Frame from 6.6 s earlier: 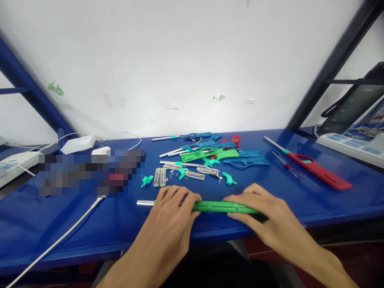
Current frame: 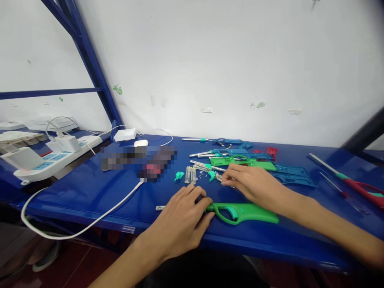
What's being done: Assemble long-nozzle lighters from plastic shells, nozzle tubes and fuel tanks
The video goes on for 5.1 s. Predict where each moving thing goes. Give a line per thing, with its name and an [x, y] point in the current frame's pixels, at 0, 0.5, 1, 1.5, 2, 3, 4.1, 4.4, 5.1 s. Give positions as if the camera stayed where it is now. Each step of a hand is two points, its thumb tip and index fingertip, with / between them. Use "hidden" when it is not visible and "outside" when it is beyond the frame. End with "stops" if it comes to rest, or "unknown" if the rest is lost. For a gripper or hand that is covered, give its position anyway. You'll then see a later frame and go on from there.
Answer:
green long-nozzle lighter: [220, 212] [220, 212] [218, 211] [215, 201] [217, 207] stops
left hand: [212, 214]/[213, 209] [210, 212]/[214, 207] [207, 206]/[214, 203] [202, 201]/[214, 198] [207, 213]/[219, 210] [200, 217]/[228, 209] [208, 215]/[227, 207] stops
right hand: [226, 181]/[225, 186] [254, 188]/[257, 198] [290, 200]/[296, 212] [290, 199]/[293, 207] [288, 200]/[289, 205] [271, 204]/[270, 210] [331, 248]/[325, 256] [283, 284]/outside outside

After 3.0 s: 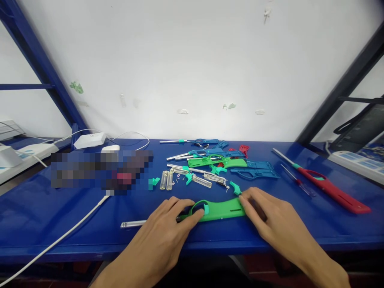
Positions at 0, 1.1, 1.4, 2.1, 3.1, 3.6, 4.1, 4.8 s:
left hand: [176, 225]/[205, 212] [184, 223]/[203, 210] [187, 221]/[205, 211] [185, 222]/[203, 212] [183, 220]/[202, 210] [182, 218]/[199, 208] [188, 221]/[197, 212] [173, 206]/[182, 211]
right hand: [242, 200]/[242, 207] [290, 234]/[287, 242] [258, 275]/[253, 283] outside unknown

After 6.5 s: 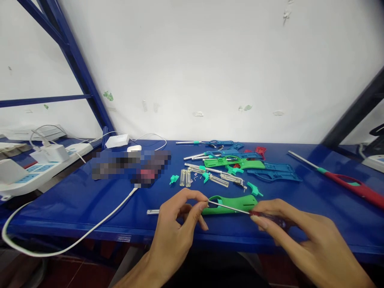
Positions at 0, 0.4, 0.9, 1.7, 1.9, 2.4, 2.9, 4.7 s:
green long-nozzle lighter: [209, 206] [209, 206] [209, 206] [202, 207] [201, 207] stops
screwdriver with a red and clear purple handle: [252, 213] [254, 217] [306, 199] [285, 175] [284, 173] [281, 175] [274, 177] hidden
tiny silver screw: [208, 201] [209, 204] [241, 201] hidden hidden hidden hidden hidden
left hand: [203, 199]/[208, 206] [203, 201]/[209, 207] [232, 198]/[240, 206] [252, 195]/[255, 202] [252, 195]/[255, 200] [250, 193]/[253, 200] [251, 208]/[253, 200] [246, 207]/[249, 201]
right hand: [254, 220]/[252, 215] [259, 227]/[257, 219] [308, 189]/[309, 196] [270, 166]/[273, 177] [270, 167]/[273, 177] [265, 168]/[270, 178] [259, 175]/[255, 158] unknown

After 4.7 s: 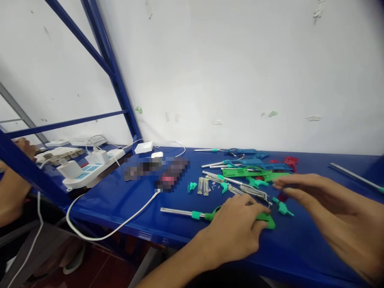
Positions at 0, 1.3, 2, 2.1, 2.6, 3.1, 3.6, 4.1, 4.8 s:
green long-nozzle lighter: [216, 216] [215, 214] [215, 212] [215, 213] [216, 212] [243, 202] [261, 211] [252, 200] [258, 216]
screwdriver with a red and clear purple handle: hidden [283, 192] [294, 197] [330, 203] [329, 214] [321, 212] stops
left hand: [270, 223]/[274, 217] [267, 220]/[273, 221] [266, 219]/[273, 218] [266, 220]/[272, 213] [237, 214]/[242, 209] [254, 210]/[260, 204] [274, 220]/[286, 218] [268, 217]/[279, 201] [251, 211]/[270, 224]

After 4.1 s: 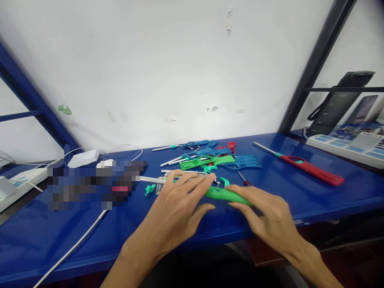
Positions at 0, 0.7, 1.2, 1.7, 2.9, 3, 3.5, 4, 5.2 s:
green long-nozzle lighter: [201, 189] [206, 201] [206, 175] [201, 186] [201, 195] [201, 195] [194, 189] [206, 175] [205, 176]
left hand: [212, 200]/[218, 183] [199, 200]/[214, 205] [196, 197]/[211, 190] [209, 182]/[215, 181] [197, 171]/[210, 181] [197, 172]/[211, 184] [186, 163]/[194, 169] [237, 203]/[209, 178] [234, 204]/[207, 177]
right hand: [234, 201]/[225, 190] [222, 210]/[217, 201] [226, 185]/[219, 176] [209, 204]/[196, 183] [206, 202]/[195, 214] [206, 203]/[195, 215] [208, 195]/[189, 197] [212, 187]/[204, 179] [210, 187]/[202, 177]

